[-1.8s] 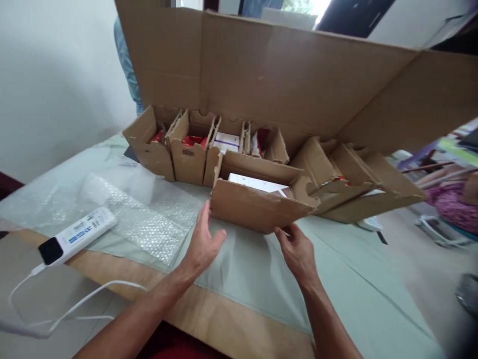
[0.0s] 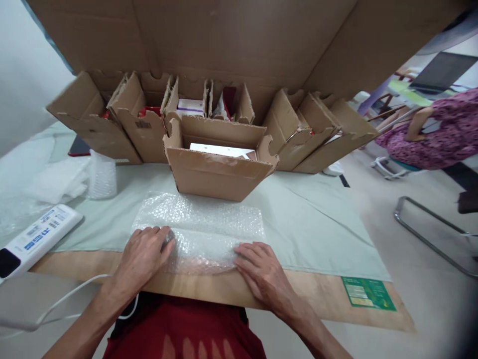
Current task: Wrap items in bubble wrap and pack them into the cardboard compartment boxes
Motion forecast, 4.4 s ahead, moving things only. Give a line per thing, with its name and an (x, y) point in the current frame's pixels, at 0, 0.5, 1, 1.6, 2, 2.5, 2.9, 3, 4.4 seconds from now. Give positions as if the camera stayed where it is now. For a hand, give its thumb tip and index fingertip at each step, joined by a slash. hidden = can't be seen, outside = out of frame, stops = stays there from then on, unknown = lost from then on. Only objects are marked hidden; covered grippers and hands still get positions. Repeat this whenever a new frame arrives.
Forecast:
clear bubble wrap sheet: (202, 234) (195, 238) (200, 236) (200, 235) (192, 234) (205, 235) (203, 229) (203, 230) (160, 249)
left hand: (167, 238)/(166, 237) (190, 228)/(192, 209) (166, 223)/(159, 203) (169, 232)/(167, 210) (184, 278)/(192, 242) (155, 238)/(167, 231) (151, 223)/(155, 214) (149, 219)/(152, 209) (143, 277)/(160, 245)
right hand: (244, 264)/(234, 264) (195, 235)/(193, 211) (245, 234)/(254, 213) (245, 238)/(247, 218) (269, 268)/(251, 259) (274, 273)/(262, 247) (260, 245)/(261, 235) (260, 245)/(262, 235) (181, 283)/(173, 273)

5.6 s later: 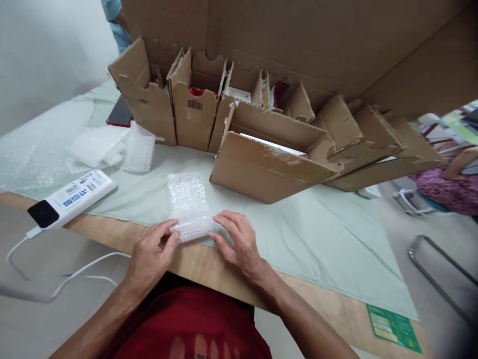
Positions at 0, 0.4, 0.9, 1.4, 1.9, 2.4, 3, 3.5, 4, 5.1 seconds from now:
cardboard box with white carton: (270, 160) (270, 160) (270, 160) (270, 160) (270, 160) (271, 167) (275, 157) (270, 164) (268, 147) (289, 198)
clear bubble wrap sheet: (190, 209) (194, 209) (197, 205) (210, 241) (352, 212) (283, 104) (244, 139) stops
left hand: (176, 231)/(178, 222) (179, 235)/(182, 222) (179, 214)/(172, 201) (208, 246)/(212, 224) (255, 171)/(277, 133) (235, 174)/(254, 168) (229, 163)/(236, 140) (243, 153)/(240, 140) unknown
right hand: (212, 233)/(208, 223) (201, 230)/(193, 224) (205, 224)/(200, 214) (228, 248)/(231, 206) (383, 209)/(381, 197) (304, 109)/(289, 105) (272, 129)/(251, 128) (309, 187)/(321, 165) (348, 201)/(376, 165) (345, 215)/(345, 192)

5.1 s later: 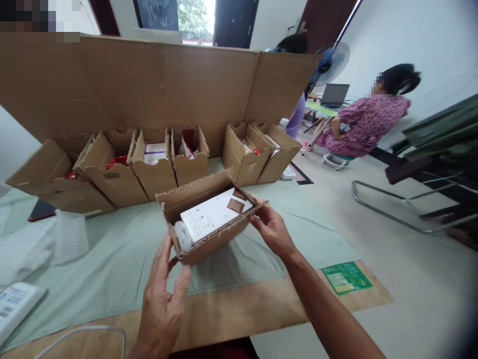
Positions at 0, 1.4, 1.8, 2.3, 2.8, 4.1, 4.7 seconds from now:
cardboard box with white carton: (211, 217) (226, 190) (224, 174) (221, 158) (218, 145) stops
cardboard box with red packet: (190, 155) (190, 155) (190, 155) (190, 155) (190, 155) (202, 201) (194, 188)
left hand: (184, 264)/(170, 236) (253, 252)/(247, 219) (257, 219)/(246, 192) (248, 193)/(240, 173) (230, 249)/(229, 228) (173, 229)/(168, 216) (168, 281)/(170, 257)
right hand: (247, 213)/(244, 195) (257, 171)/(242, 165) (250, 185)/(239, 188) (247, 188)/(239, 190) (208, 169)/(202, 153) (226, 220)/(226, 207) (206, 234)/(204, 233)

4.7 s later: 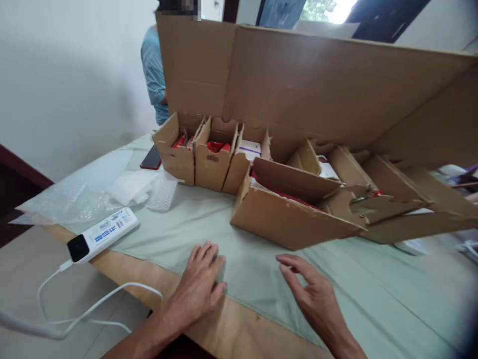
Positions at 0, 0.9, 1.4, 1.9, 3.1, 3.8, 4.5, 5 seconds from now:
clear bubble wrap sheet: (162, 191) (197, 230) (253, 265) (260, 279) (248, 285) (252, 274) (243, 298) (232, 290)
stack of white wrap sheets: (131, 186) (131, 186) (161, 209) hidden (144, 192) stops
left hand: (219, 282)/(226, 259) (205, 270)/(215, 265) (181, 241)/(177, 229) unknown
right hand: (282, 265)/(276, 261) (216, 234)/(219, 234) (292, 287)/(294, 286) (292, 308)/(292, 290) (308, 308)/(300, 298) (306, 321)/(300, 329) outside/(316, 358) (235, 278)/(239, 250)

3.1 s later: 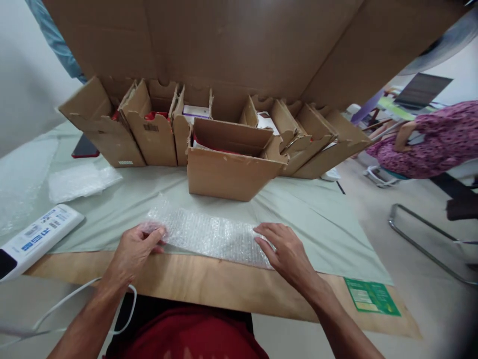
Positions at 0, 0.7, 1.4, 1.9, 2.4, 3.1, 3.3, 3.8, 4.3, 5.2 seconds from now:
clear bubble wrap sheet: (209, 235) (208, 225) (204, 246) (200, 245) (196, 244) (202, 247) (198, 245) (203, 232) (209, 232) (199, 243)
left hand: (168, 228)/(163, 231) (144, 237)/(118, 208) (165, 271)/(169, 247) (196, 251)/(196, 225) (196, 253)/(197, 226) (153, 290)/(164, 249) (140, 288)/(156, 253) (140, 238)/(139, 234) (149, 225)/(144, 216) (134, 206)/(135, 206)
right hand: (257, 237)/(252, 232) (251, 244)/(246, 251) (262, 281)/(261, 267) (200, 235)/(202, 211) (222, 243)/(225, 217) (282, 267)/(264, 259) (271, 259)/(260, 258) (284, 243)/(274, 233) (271, 240)/(266, 227) (243, 254)/(243, 237)

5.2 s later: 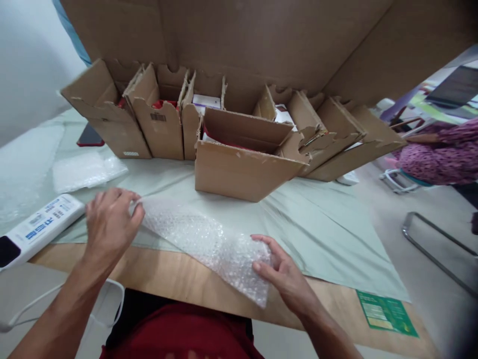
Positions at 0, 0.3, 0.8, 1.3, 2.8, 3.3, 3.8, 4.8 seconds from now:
clear bubble wrap sheet: (203, 244) (194, 239) (179, 232) (176, 210) (182, 219) (174, 235) (212, 247) (260, 113)
left hand: (137, 201)/(138, 201) (170, 182)/(164, 162) (162, 255)/(174, 227) (166, 239)/(170, 220) (168, 225)/(169, 217) (172, 243)/(178, 233) (211, 251)/(216, 240) (214, 181)/(229, 177)
right hand: (250, 261)/(250, 241) (215, 278)/(212, 278) (204, 252)/(194, 279) (196, 238)/(189, 230) (187, 237)/(184, 226) (187, 242)/(181, 235) (216, 246)/(216, 241) (273, 106)/(269, 104)

